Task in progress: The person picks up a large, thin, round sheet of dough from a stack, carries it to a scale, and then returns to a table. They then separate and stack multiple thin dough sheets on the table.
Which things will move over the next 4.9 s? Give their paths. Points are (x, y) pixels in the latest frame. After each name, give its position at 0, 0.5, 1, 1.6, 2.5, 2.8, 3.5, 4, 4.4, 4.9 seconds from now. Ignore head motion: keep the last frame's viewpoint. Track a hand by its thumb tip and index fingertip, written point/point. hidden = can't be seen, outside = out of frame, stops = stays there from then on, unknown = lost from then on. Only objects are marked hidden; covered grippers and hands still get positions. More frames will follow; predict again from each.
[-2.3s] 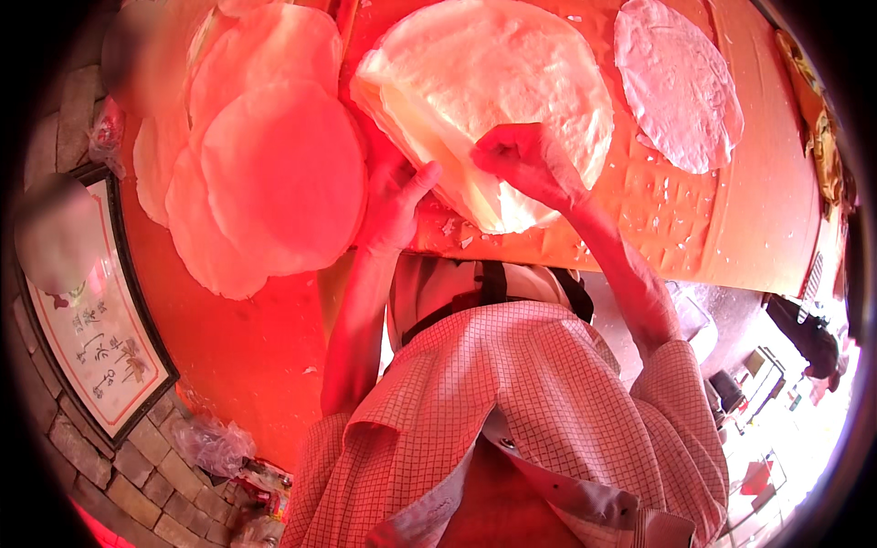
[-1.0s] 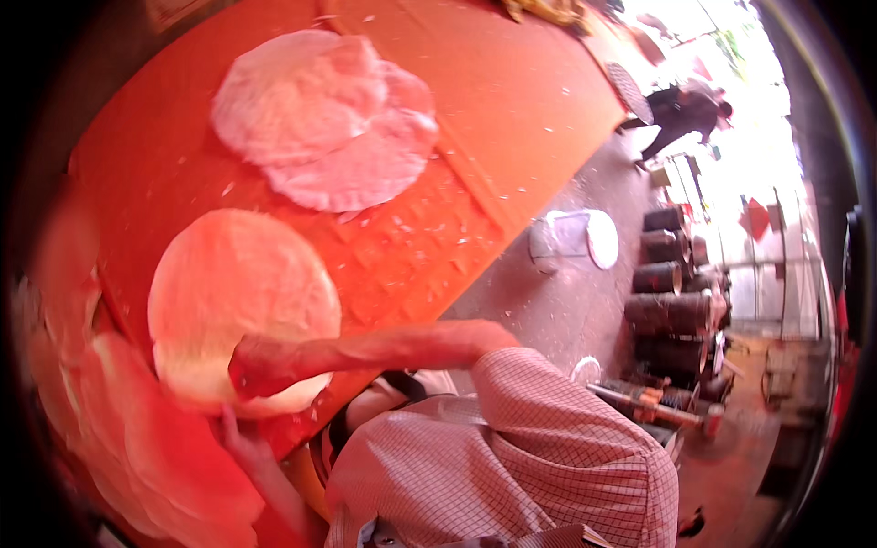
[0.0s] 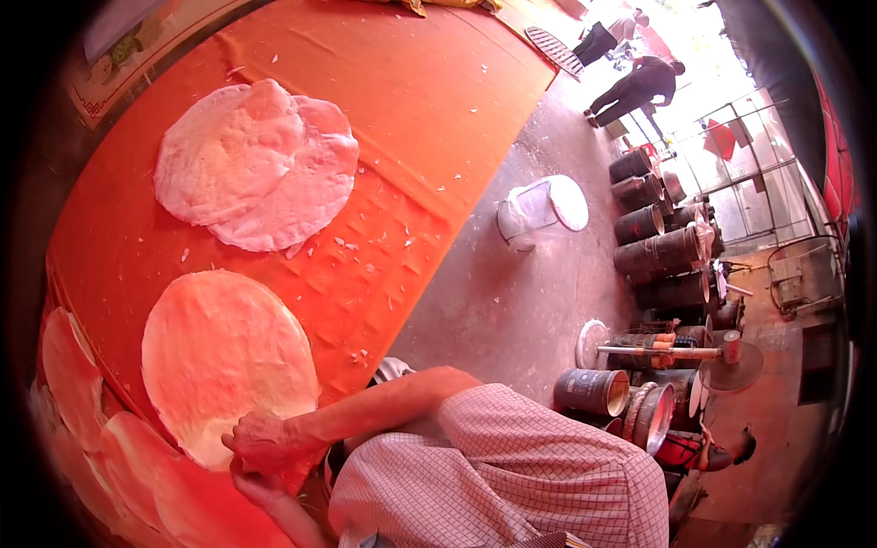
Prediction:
thin round dough sheet: (229, 363) (223, 368) (315, 214) stops
thin round dough sheet: hidden hidden (235, 370) (228, 368) (305, 118) (293, 151) stops
thin round dough sheet: hidden hidden hidden hidden (238, 373) (225, 368) (228, 376) (206, 236) (225, 98) (228, 130)
left hand: (233, 458)/(236, 437) (244, 461)/(235, 444) (242, 464)/(232, 443) (232, 442)/(212, 430) (252, 466)/(239, 453) (233, 450)/(216, 435) (242, 454)/(232, 443) (262, 462)/(244, 454) (259, 467)/(244, 456) (242, 446)/(225, 438)
right hand: (251, 459)/(246, 441) (217, 384)/(212, 384) (418, 160)/(429, 156) (250, 396)/(246, 391) (352, 79)/(368, 65) (249, 410)/(237, 392) (247, 421)/(243, 411) (232, 151)/(231, 156) (325, 81)/(331, 79) (247, 422)/(234, 416)

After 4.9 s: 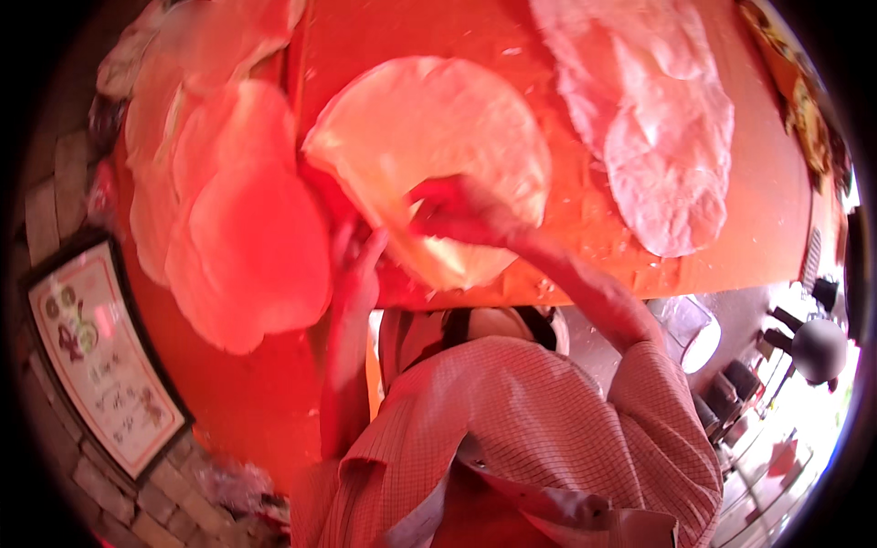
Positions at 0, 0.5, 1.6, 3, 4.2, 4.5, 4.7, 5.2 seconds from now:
thin round dough sheet: (429, 164) (424, 168) outside hidden hidden hidden hidden hidden
thin round dough sheet: hidden hidden (422, 160) (419, 169) outside hidden hidden hidden
thin round dough sheet: hidden hidden hidden hidden (425, 178) (426, 165) (426, 168) (467, 72)
left hand: (376, 235)/(363, 209) (369, 239)/(359, 220) (377, 237)/(365, 202) (367, 225)/(378, 205) (341, 258)/(352, 230) (383, 233)/(369, 202) (383, 234)/(367, 201) (344, 261)/(342, 234)
right hand: (417, 231)/(407, 210) (410, 218)/(409, 201) (403, 214)/(398, 172) (400, 239)/(399, 199) (669, 34)/(664, 31) (422, 216)/(413, 204) (421, 232)/(418, 214) (502, 51)/(474, 14)

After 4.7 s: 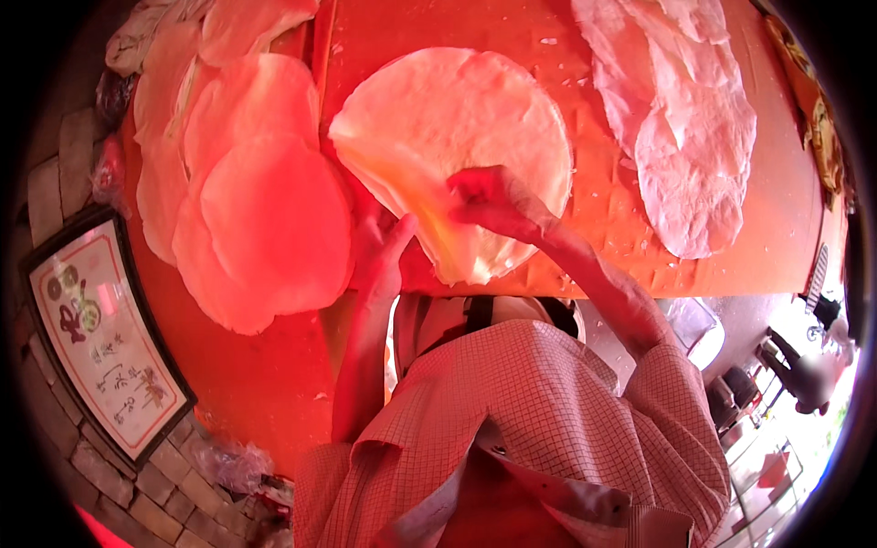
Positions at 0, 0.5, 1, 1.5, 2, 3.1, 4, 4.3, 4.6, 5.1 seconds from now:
thin round dough sheet: (455, 153) (513, 59) (646, 50) hidden hidden hidden hidden hidden hidden hidden
thin round dough sheet: hidden (430, 194) (435, 167) (473, 139) (475, 141) (489, 133) outside hidden hidden hidden
thin round dough sheet: hidden hidden hidden hidden hidden hidden (470, 147) (556, 99) (627, 63) (617, 70)
left hand: (409, 219)/(391, 185) (363, 245)/(361, 217) (340, 244)/(316, 227) (420, 192)/(429, 170) (436, 199)/(437, 172) (414, 208)/(413, 188) (406, 201)/(433, 174) (381, 235)/(375, 217) (363, 264)/(353, 252) (370, 244)/(380, 228)
right hand: (448, 219)/(445, 200) (552, 41)/(523, 1) outside (464, 209)/(463, 202) (486, 206)/(489, 190) (499, 172)/(490, 158) (466, 210)/(462, 168) (626, 67)/(592, 32) (702, 122)/(699, 111) (424, 267)/(421, 228)

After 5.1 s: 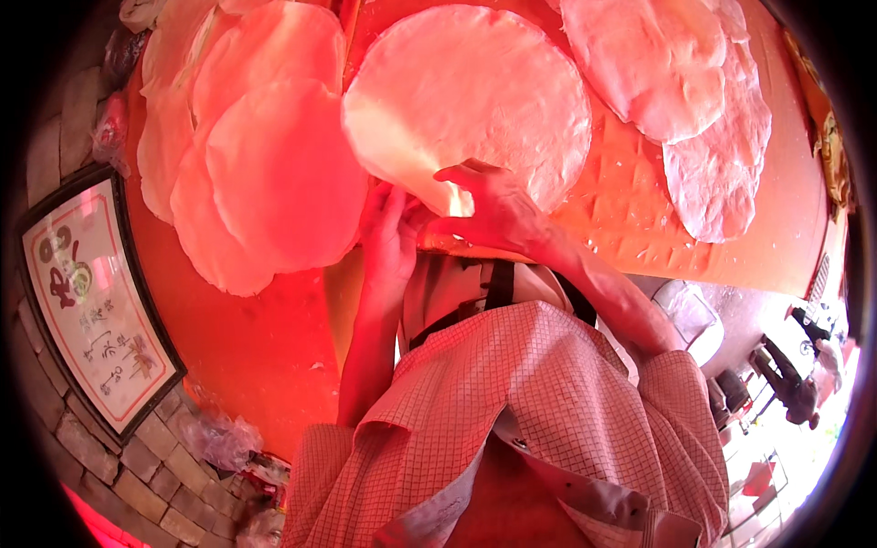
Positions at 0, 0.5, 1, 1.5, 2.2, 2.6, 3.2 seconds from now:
thin round dough sheet: (466, 110) (466, 114) (610, 111) (603, 144) stops
thin round dough sheet: hidden hidden (416, 124) (822, 210) (696, 207) (688, 186) (642, 217)
left hand: (391, 189)/(402, 174) (388, 184)/(396, 169) (296, 186)/(315, 167) (577, 36)/(602, 5) (559, 252)/(563, 232) (454, 256)/(456, 235) (316, 278)/(345, 274)
right hand: (448, 216)/(449, 176) (451, 181)/(453, 178) (706, 174)/(698, 175) (725, 213)/(708, 193) (739, 255)/(741, 240) (691, 220)/(714, 215) (354, 151)/(367, 147)

